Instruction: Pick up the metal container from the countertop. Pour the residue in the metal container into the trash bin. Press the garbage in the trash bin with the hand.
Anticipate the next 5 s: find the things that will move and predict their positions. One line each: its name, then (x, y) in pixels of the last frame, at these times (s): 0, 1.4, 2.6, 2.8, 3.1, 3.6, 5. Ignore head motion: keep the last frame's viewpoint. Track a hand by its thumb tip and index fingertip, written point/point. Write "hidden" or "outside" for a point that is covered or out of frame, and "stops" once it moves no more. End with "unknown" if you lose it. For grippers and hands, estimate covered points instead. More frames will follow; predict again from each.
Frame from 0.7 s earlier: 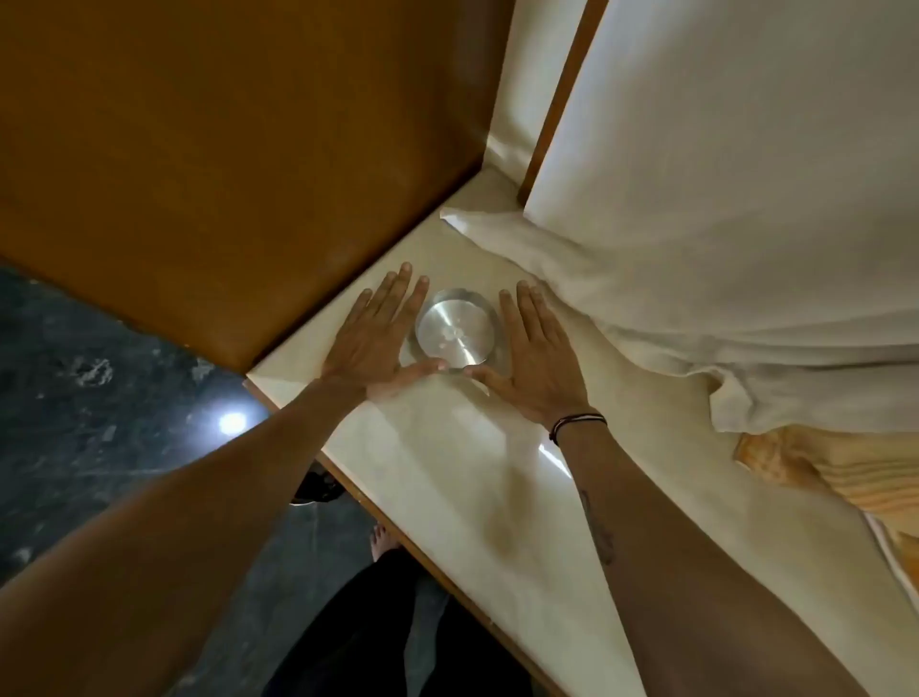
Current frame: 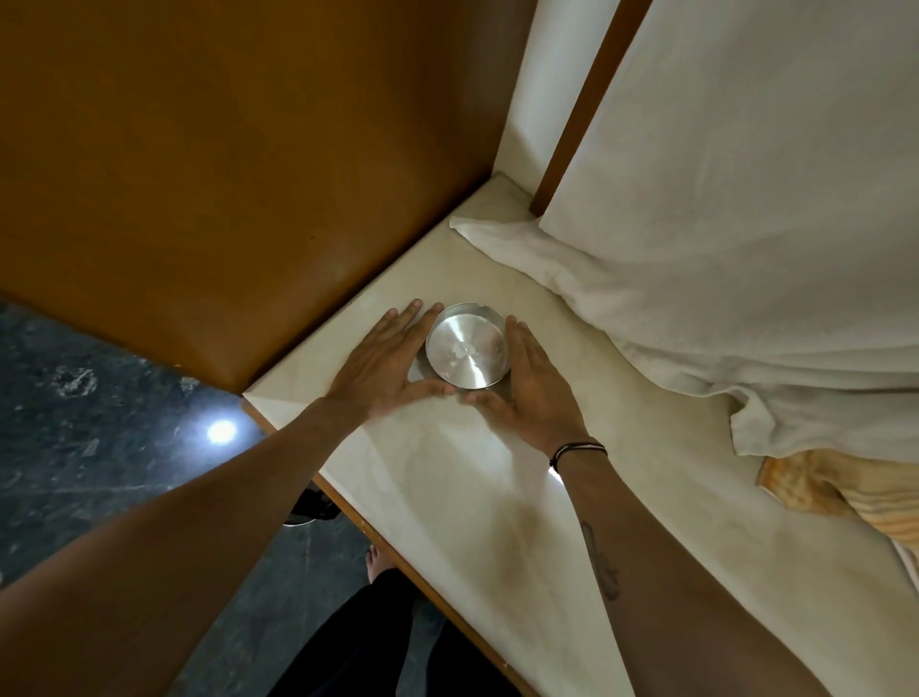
round steel container: (468, 346) (318, 498) (266, 521) (271, 508) (272, 495) (284, 485) (289, 481)
left hand: (456, 386)/(435, 302) (307, 552)/(278, 465) (238, 550)/(247, 497) (248, 534)/(253, 488) (255, 515)/(258, 483) (268, 481)/(273, 479) (270, 478)/(276, 485)
right hand: (460, 391)/(513, 320) (317, 562)/(377, 446) (266, 551)/(295, 503) (270, 527)/(300, 496) (282, 501)/(292, 494) (301, 469)/(304, 490) (269, 528)/(285, 476)

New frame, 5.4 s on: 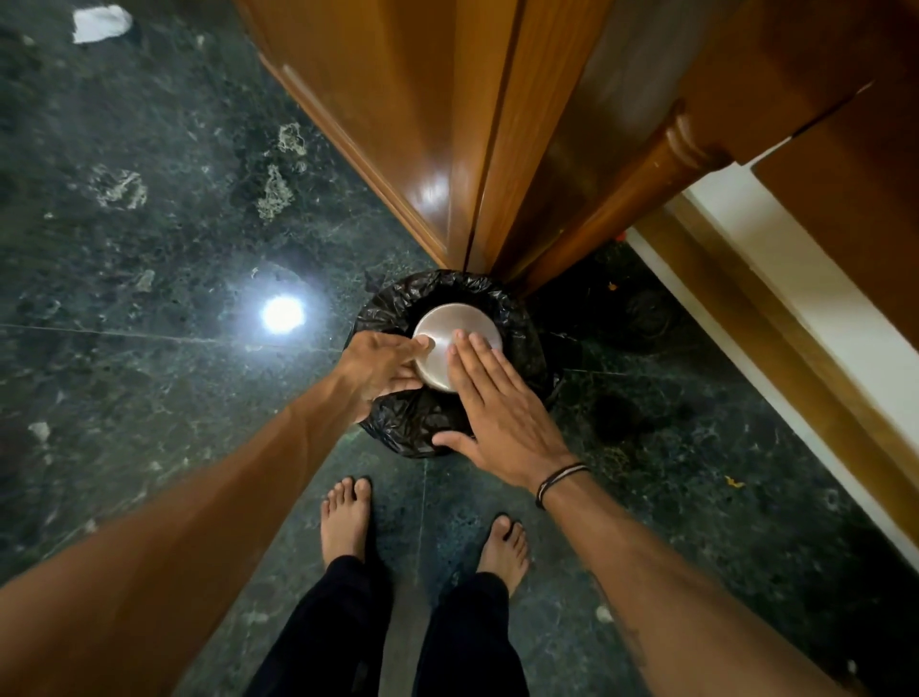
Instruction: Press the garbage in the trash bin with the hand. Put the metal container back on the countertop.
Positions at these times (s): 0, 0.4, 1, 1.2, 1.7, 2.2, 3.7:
round steel container: (457, 346) (458, 344) (452, 354) (455, 353) (448, 353) (420, 358) hidden
left hand: (427, 340)/(428, 354) (428, 337)/(428, 353) (422, 349)/(423, 361) (419, 351)/(424, 359) (418, 372)/(416, 325) (354, 500)/(348, 319) outside
right hand: (434, 425)/(458, 340) (437, 418)/(465, 332) (448, 395)/(478, 324) (498, 323)/(489, 344) (482, 341)/(485, 351) (467, 472)/(526, 315) unknown

